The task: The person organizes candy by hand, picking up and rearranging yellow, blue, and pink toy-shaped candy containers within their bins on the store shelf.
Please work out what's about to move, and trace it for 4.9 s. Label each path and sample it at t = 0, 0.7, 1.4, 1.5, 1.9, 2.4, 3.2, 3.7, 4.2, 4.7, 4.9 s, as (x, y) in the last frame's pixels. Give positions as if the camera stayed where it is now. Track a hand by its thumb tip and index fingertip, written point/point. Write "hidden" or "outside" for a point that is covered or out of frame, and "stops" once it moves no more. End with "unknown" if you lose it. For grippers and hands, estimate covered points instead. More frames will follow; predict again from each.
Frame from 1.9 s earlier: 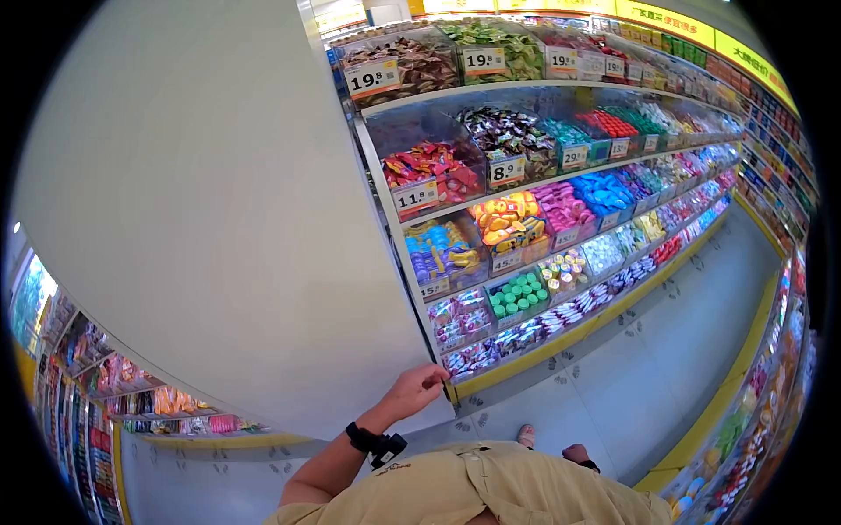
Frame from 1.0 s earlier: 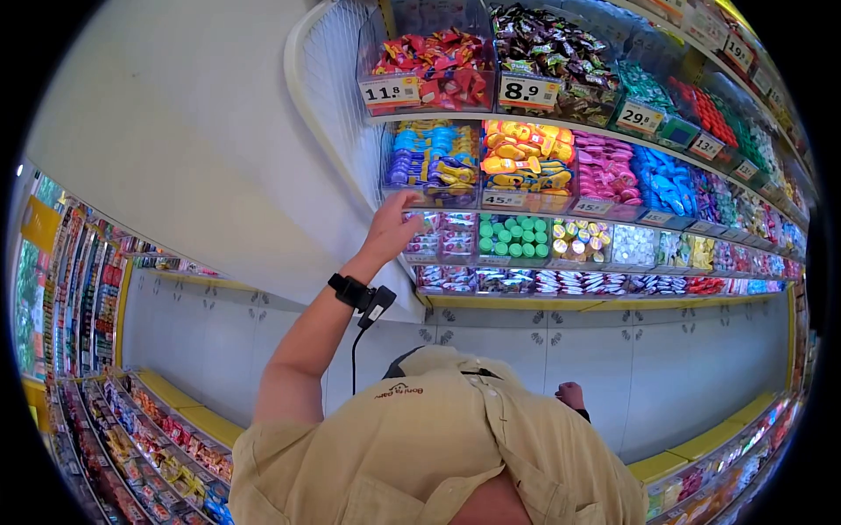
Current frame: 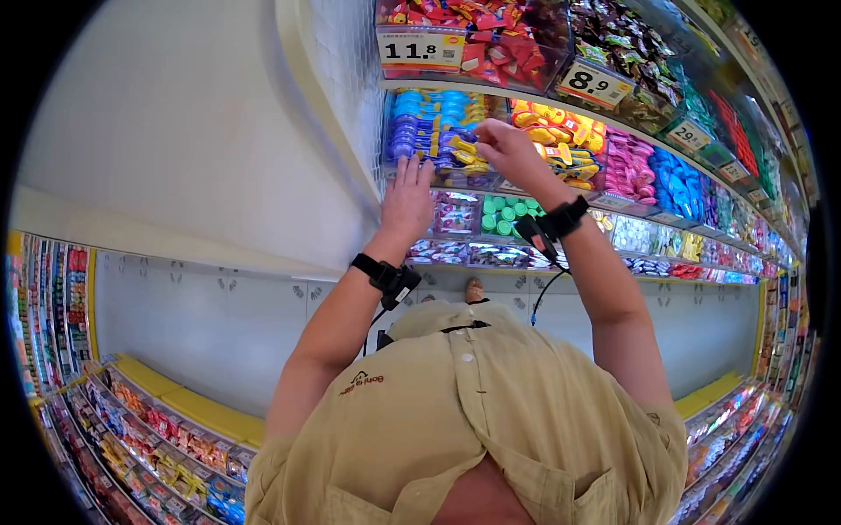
yellow spoon-shaped candy container: hidden hidden hidden hidden hidden hidden (472, 128) (468, 128) (477, 147) (484, 137) (503, 143)
yellow spoon-shaped candy container: hidden hidden hidden hidden hidden hidden (473, 109) (522, 124) (566, 162) (559, 165) (539, 159)
yellow spoon-shaped candy container: hidden hidden hidden hidden hidden hidden hidden (511, 140) (556, 179) hidden hidden
left hand: (427, 195)/(427, 164) (428, 192)/(427, 162) (442, 156)/(435, 137) (441, 155)/(433, 137) (443, 151)/(433, 139) (441, 147)/(433, 138) (458, 122)/(445, 113) (466, 140)/(463, 125) (471, 152)/(478, 142) (484, 134)/(475, 121) (499, 137)/(493, 128)
right hand: (478, 149)/(479, 136) (460, 151)/(459, 138) (468, 157)/(461, 145) (467, 162)/(462, 145) (469, 165)/(461, 152) (469, 173)/(461, 155) (475, 117)/(470, 113) (521, 119)/(512, 114) (566, 161)/(558, 151) (553, 164)/(547, 156) (533, 158)/(528, 145)

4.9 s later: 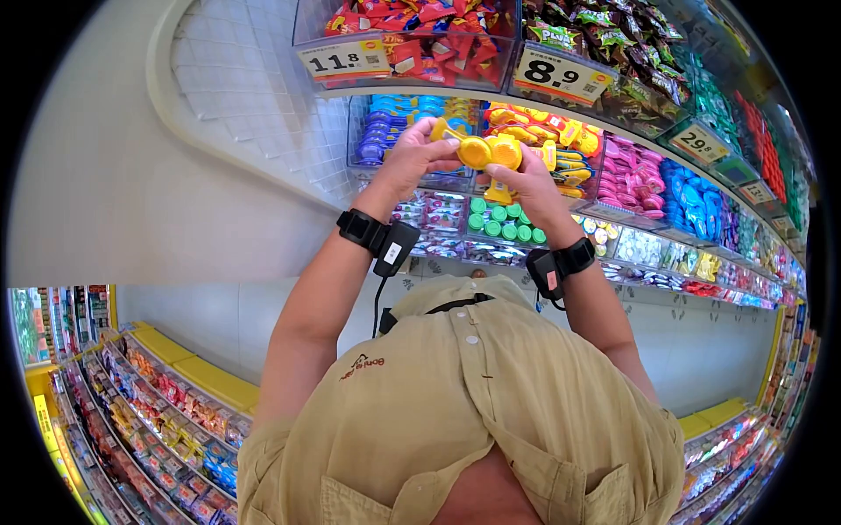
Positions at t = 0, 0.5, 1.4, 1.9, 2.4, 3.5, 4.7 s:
yellow spoon-shaped candy container: (463, 146) (463, 154) (451, 146) (484, 195) (475, 175) stops
yellow spoon-shaped candy container: (502, 164) (510, 161) (558, 196) (519, 187) (525, 183) (524, 175) (528, 171)
left hand: (456, 140)/(453, 129) (452, 154)/(449, 145) (437, 151)/(434, 148) (461, 201)/(470, 192) (471, 177)/(475, 168) (447, 148)/(468, 152) (466, 186)/(475, 159)
right hand: (491, 164)/(492, 147) (495, 165)/(494, 146) (545, 192)/(546, 183) (506, 188)/(502, 174) (507, 186)/(504, 161) (511, 170)/(507, 151) (512, 170)/(508, 153)

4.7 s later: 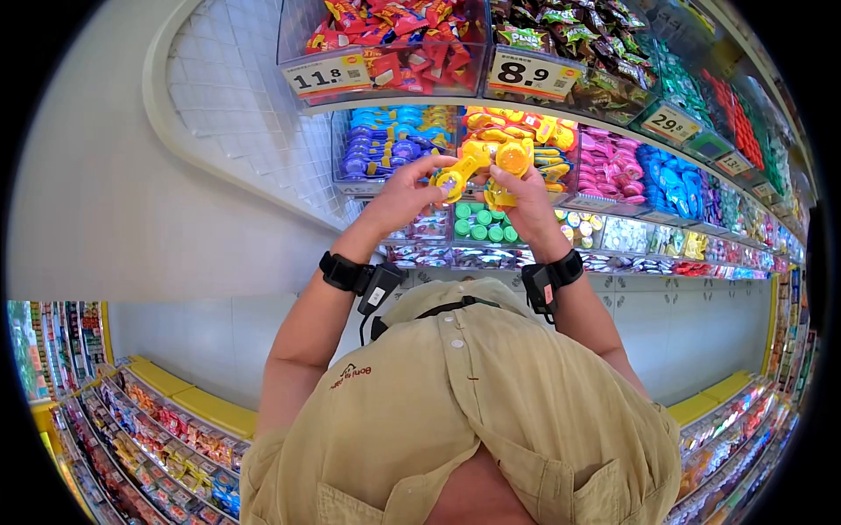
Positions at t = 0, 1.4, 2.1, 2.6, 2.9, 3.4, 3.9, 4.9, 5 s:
yellow spoon-shaped candy container: (459, 173) (449, 172) (438, 167) (436, 172) (438, 173) (440, 174) (439, 176) (439, 172) (424, 143)
yellow spoon-shaped candy container: (509, 169) (499, 175) (482, 182) (476, 188) (475, 191) (474, 192) (472, 193) (492, 182) (500, 179)
left hand: (450, 189)/(456, 162) (435, 169)/(439, 155) (423, 151)/(422, 142) (426, 150)/(430, 142) (430, 148)/(436, 142) (430, 152)/(437, 145) (429, 152)/(437, 147) (426, 169)/(430, 153) (411, 149)/(408, 134)
right hand: (493, 169)/(488, 154) (486, 176)/(481, 159) (468, 184)/(463, 168) (461, 195)/(456, 178) (459, 201)/(455, 183) (459, 203)/(453, 183) (456, 205)/(452, 186) (477, 184)/(473, 173) (486, 181)/(481, 171)

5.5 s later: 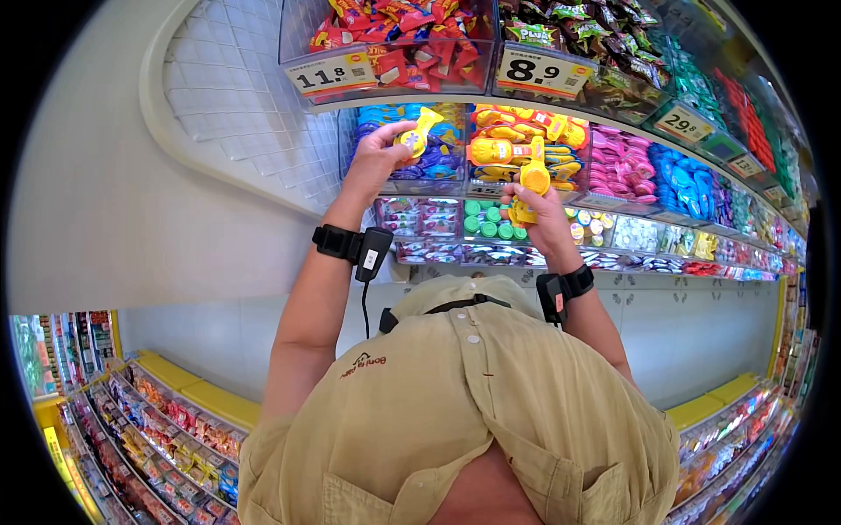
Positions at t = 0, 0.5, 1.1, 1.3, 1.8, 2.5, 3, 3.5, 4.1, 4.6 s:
yellow spoon-shaped candy container: (418, 134) (422, 154) (437, 167) stops
yellow spoon-shaped candy container: (532, 188) (532, 182) (539, 183) (540, 183) (529, 182) (480, 159) (458, 138) (468, 148) (446, 156) (442, 154)
yellow spoon-shaped candy container: hidden hidden hidden hidden (517, 198) (488, 184) (485, 165) (493, 177) (502, 170) (521, 183)
left hand: (413, 148)/(416, 127) (434, 163)/(420, 149) (438, 166)/(427, 163) (443, 161)/(436, 159) (432, 165)/(437, 158) (471, 153)/(470, 153) (454, 131)/(451, 127) (468, 162)/(467, 141) (449, 146)/(451, 140) (438, 156)/(437, 147)
right hand: (520, 186)/(517, 177) (519, 181)/(515, 172) (527, 183)/(524, 175) (529, 183)/(525, 176) (523, 175)/(513, 171) (485, 153)/(473, 154) (472, 157)/(469, 151) (492, 142)/(474, 151) (496, 148)/(484, 143) (517, 164)/(507, 159)

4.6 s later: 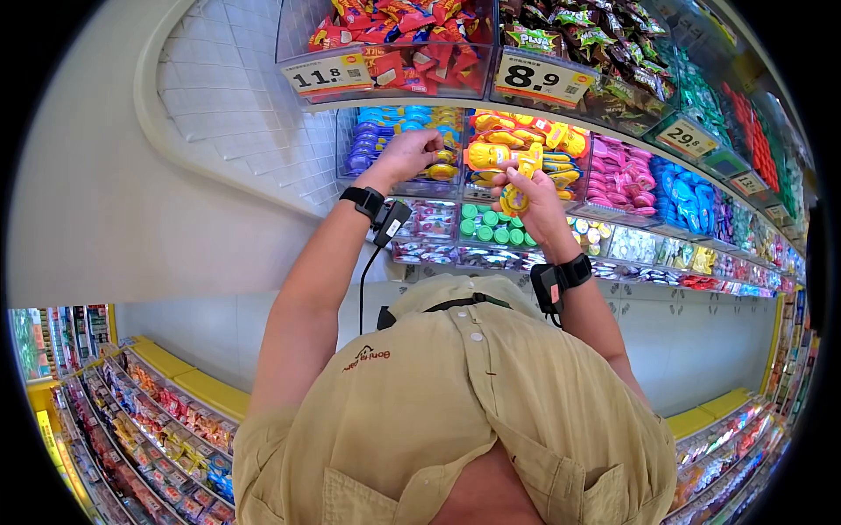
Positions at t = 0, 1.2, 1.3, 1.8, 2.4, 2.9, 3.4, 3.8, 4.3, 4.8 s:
yellow spoon-shaped candy container: (516, 190) (505, 185) (505, 185) (491, 178) (469, 167) (453, 160) (439, 120) (441, 121) (428, 115) (414, 115)
left hand: (436, 158)/(435, 150) (428, 155)/(437, 147) (424, 156)/(435, 146) (458, 167)/(457, 148) (452, 177)/(466, 164) (448, 172)/(452, 156) (426, 126)/(431, 114) (425, 126)/(435, 116) (422, 121)/(424, 110) (408, 106)/(413, 104)
right hand: (513, 170)/(504, 165) (520, 164)/(497, 166) (521, 163)/(496, 165) (517, 155)/(488, 151) (485, 177)/(478, 163) (490, 180)/(487, 176) (525, 192)/(521, 188) (536, 197)/(532, 192) (533, 195)/(529, 191) (526, 194)/(523, 189)

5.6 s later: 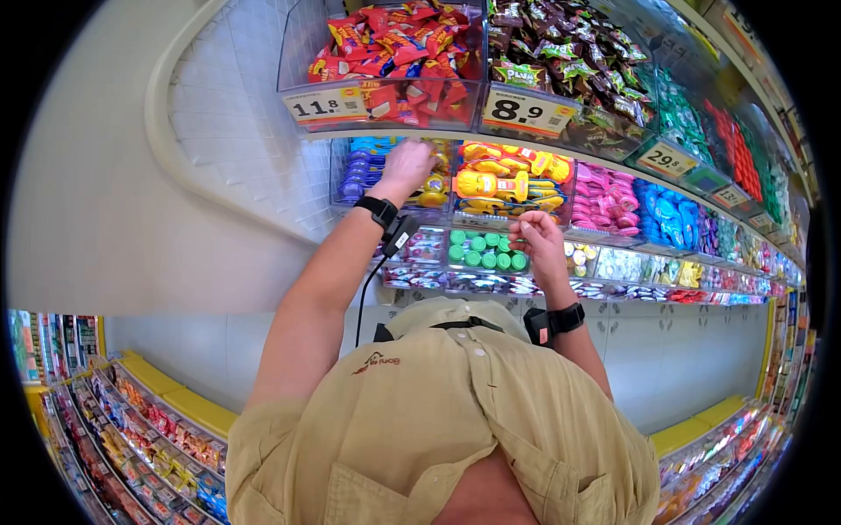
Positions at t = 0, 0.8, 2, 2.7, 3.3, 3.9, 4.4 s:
yellow and orange toy-shaped candy container: (490, 185) (490, 187) (474, 177) (491, 168) (496, 169) (492, 158) (487, 156)
left hand: (434, 162)/(429, 153) (443, 181)/(439, 169) (458, 186)/(457, 172) (465, 200)/(464, 190) (468, 199)/(467, 189) (490, 169)/(491, 165) (489, 173)/(490, 168)
right hand: (525, 223)/(521, 219) (510, 185)/(520, 169) (501, 191)/(498, 185) (512, 182)/(511, 177) (511, 184)/(509, 176) (510, 176)/(507, 166) (503, 173)/(504, 163)

